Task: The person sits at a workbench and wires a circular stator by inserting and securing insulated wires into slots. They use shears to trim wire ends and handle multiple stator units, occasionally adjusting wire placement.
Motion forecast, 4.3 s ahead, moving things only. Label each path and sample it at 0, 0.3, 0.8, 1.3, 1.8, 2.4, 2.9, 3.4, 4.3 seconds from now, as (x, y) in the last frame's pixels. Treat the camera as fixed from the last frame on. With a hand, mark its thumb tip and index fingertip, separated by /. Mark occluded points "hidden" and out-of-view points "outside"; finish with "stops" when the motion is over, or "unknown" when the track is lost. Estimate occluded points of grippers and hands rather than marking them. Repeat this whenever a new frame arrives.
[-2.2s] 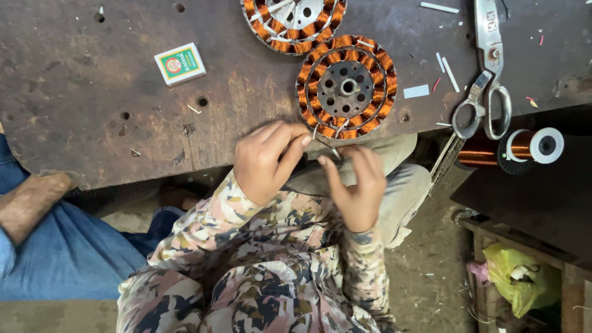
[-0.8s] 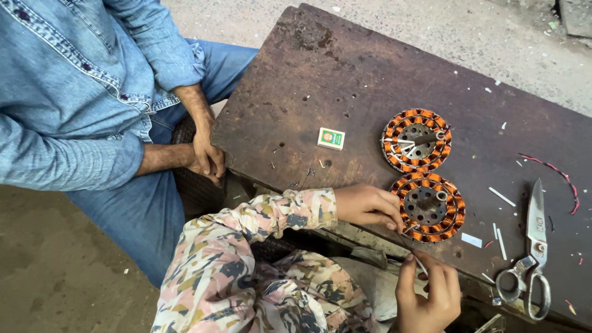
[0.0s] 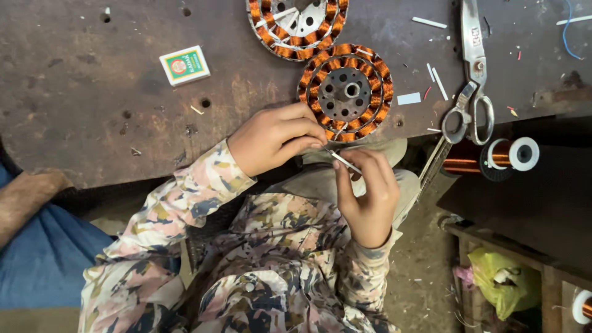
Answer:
white insulating sleeve: (346, 163) (332, 155) (337, 156) (336, 157) (334, 155) (334, 154) (328, 151) stops
black lead wire: hidden hidden hidden hidden hidden hidden hidden (366, 168) (319, 175)
left hand: (317, 145)/(322, 137) (314, 147)/(316, 139) (310, 131)/(317, 121) (307, 140)/(313, 132) (300, 140)/(307, 129) (305, 141)/(313, 123) (308, 138)/(319, 121) (315, 142)/(327, 120) (315, 140)/(327, 118)
right hand: (337, 159)/(346, 151) (330, 157)/(335, 150) (335, 161)/(347, 152) (345, 175)/(355, 169) (336, 169)/(345, 164) (350, 176)/(358, 169) (342, 171)/(348, 163) (371, 211)/(370, 196) (338, 191)/(340, 175)

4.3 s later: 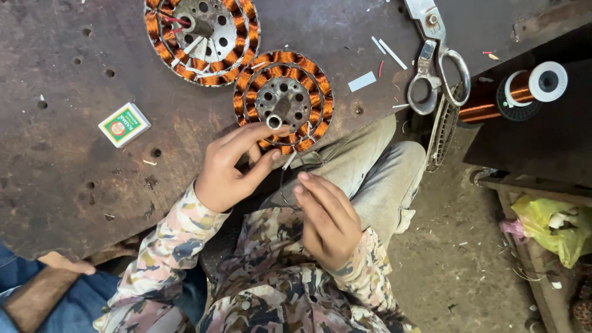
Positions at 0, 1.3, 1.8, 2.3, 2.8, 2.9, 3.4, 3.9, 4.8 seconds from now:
smaller copper-wound stator: (283, 102) (284, 100) (280, 97) (284, 101) (287, 104) (287, 104) (287, 103) (287, 100) (296, 97)
white insulating sleeve: (290, 160) (285, 153) hidden hidden hidden hidden hidden hidden (285, 144)
black lead wire: (283, 190) (282, 174) hidden hidden hidden hidden hidden hidden (325, 121)
left hand: (275, 153)/(276, 129) (278, 139)/(278, 124) (254, 131)/(263, 129) (325, 209)/(331, 202) outside outside outside (332, 252)/(351, 258) (285, 154)/(280, 155)
right hand: (309, 199)/(302, 185) (302, 168)/(295, 155) (303, 136)/(296, 122) (278, 130)/(281, 124) (282, 132)/(281, 125) (281, 134)/(282, 126) (280, 132)/(282, 125) (292, 126)/(293, 125) (365, 107)/(351, 108)

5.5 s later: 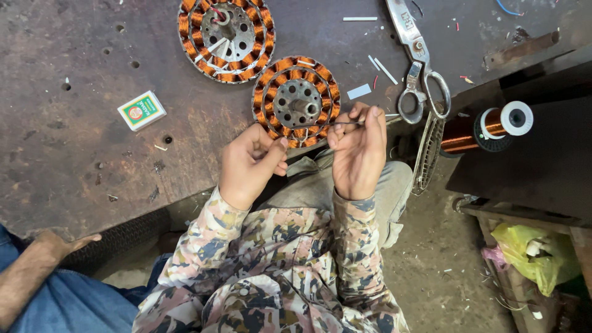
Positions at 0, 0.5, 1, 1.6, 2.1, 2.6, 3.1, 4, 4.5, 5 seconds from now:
white insulating sleeve: hidden hidden hidden hidden (278, 106) (294, 105) (298, 107) (297, 114) stops
black lead wire: (340, 123) (304, 93) (324, 109) (313, 112) (318, 111) (355, 112) (335, 97) (344, 95) stops
left hand: (284, 142)/(274, 154) (281, 137)/(272, 151) (260, 126)/(261, 127) (262, 119)/(255, 123) (263, 100)/(254, 105) (272, 100)/(258, 77) (278, 108)/(260, 82) (285, 133)/(285, 124) (287, 133)/(286, 125) (256, 128)/(257, 122)
right hand: (380, 110)/(367, 119) (338, 75)/(331, 81) (362, 98)/(352, 106) (362, 100)/(352, 108) (388, 101)/(372, 106) (409, 106)/(392, 106) (394, 103)/(390, 92) (373, 103)/(383, 85) (451, 21)/(459, 20) unknown

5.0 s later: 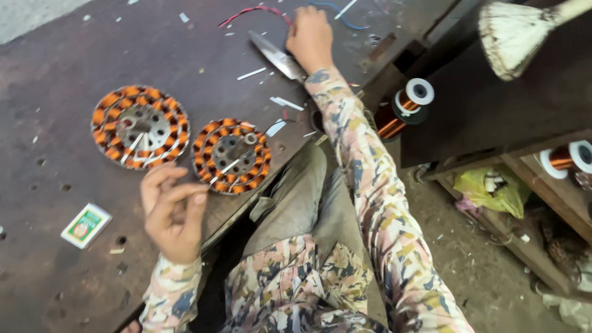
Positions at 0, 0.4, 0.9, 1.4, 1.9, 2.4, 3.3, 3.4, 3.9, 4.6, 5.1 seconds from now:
red lead wire: hidden (332, 32) (360, 177) (455, 329) hidden hidden hidden hidden (386, 180) (426, 18) (331, 53)
black lead wire: hidden (332, 32) (348, 174) hidden hidden hidden (401, 317) (397, 305) (342, 275) (342, 299) (332, 312)
left hand: (202, 194)/(200, 189) (142, 207)/(145, 202) (316, 238)/(315, 230) (438, 329)/(458, 326) outside outside (400, 279)/(414, 266) (395, 246)/(401, 234) (346, 186)/(366, 171) (321, 227)/(321, 224) (324, 230)/(323, 226)

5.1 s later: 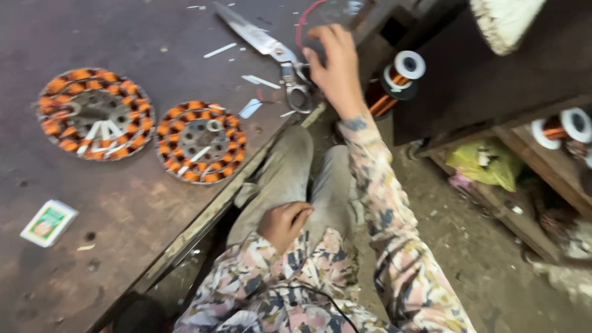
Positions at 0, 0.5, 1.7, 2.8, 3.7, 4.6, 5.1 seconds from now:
red lead wire: (302, 20) (330, 55) stops
black lead wire: (319, 292) (322, 283) (385, 306) hidden hidden (370, 187) (382, 196)
white insulating sleeve: (266, 82) (258, 80) (484, 319) outside outside (440, 189) (438, 188)
left hand: (310, 212)/(309, 208) (307, 210)/(306, 207) (401, 311)/(405, 326) outside/(410, 332) outside/(394, 325) (369, 195)/(368, 181) (373, 203)/(373, 187)
right hand: (301, 46)/(305, 29) (270, 93)/(272, 85) (478, 325)/(497, 310) outside outside (429, 197)/(439, 191) (427, 196)/(435, 186)

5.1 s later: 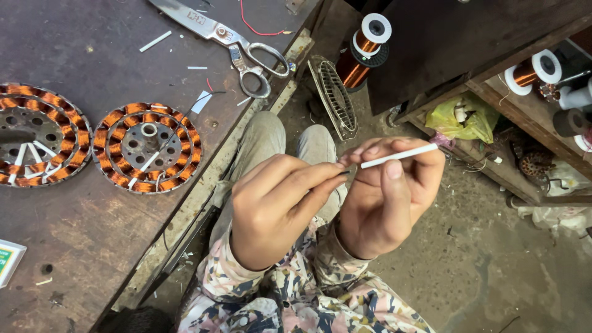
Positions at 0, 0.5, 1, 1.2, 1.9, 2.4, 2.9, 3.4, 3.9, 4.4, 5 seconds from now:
black lead wire: (343, 173) (345, 173) (345, 167) (340, 166) (313, 174) (272, 194) (291, 151) (308, 112) (282, 139) hidden hidden
white insulating sleeve: (399, 155) (399, 162) (390, 157) (384, 158) (351, 163) (251, 174) (322, 149) (309, 142) (283, 159) (251, 173) (219, 187)
left hand: (336, 181)/(331, 165) (338, 181)/(333, 164) (337, 176)/(332, 160) (333, 173)/(327, 159) (328, 175)/(317, 150) (261, 174)/(246, 162) (307, 167)/(309, 157) (289, 160)/(288, 127) (273, 145)/(271, 133) (232, 197)/(222, 187) (159, 178)/(144, 169)
right hand: (392, 166)/(399, 154) (391, 169)/(398, 159) (382, 166)/(390, 159) (378, 166)/(382, 159) (343, 167)/(351, 159) (270, 202)/(269, 189) (316, 167)/(323, 154) (314, 163)/(322, 149) (288, 179)/(290, 155) (245, 195)/(238, 190) (197, 182)/(198, 175)

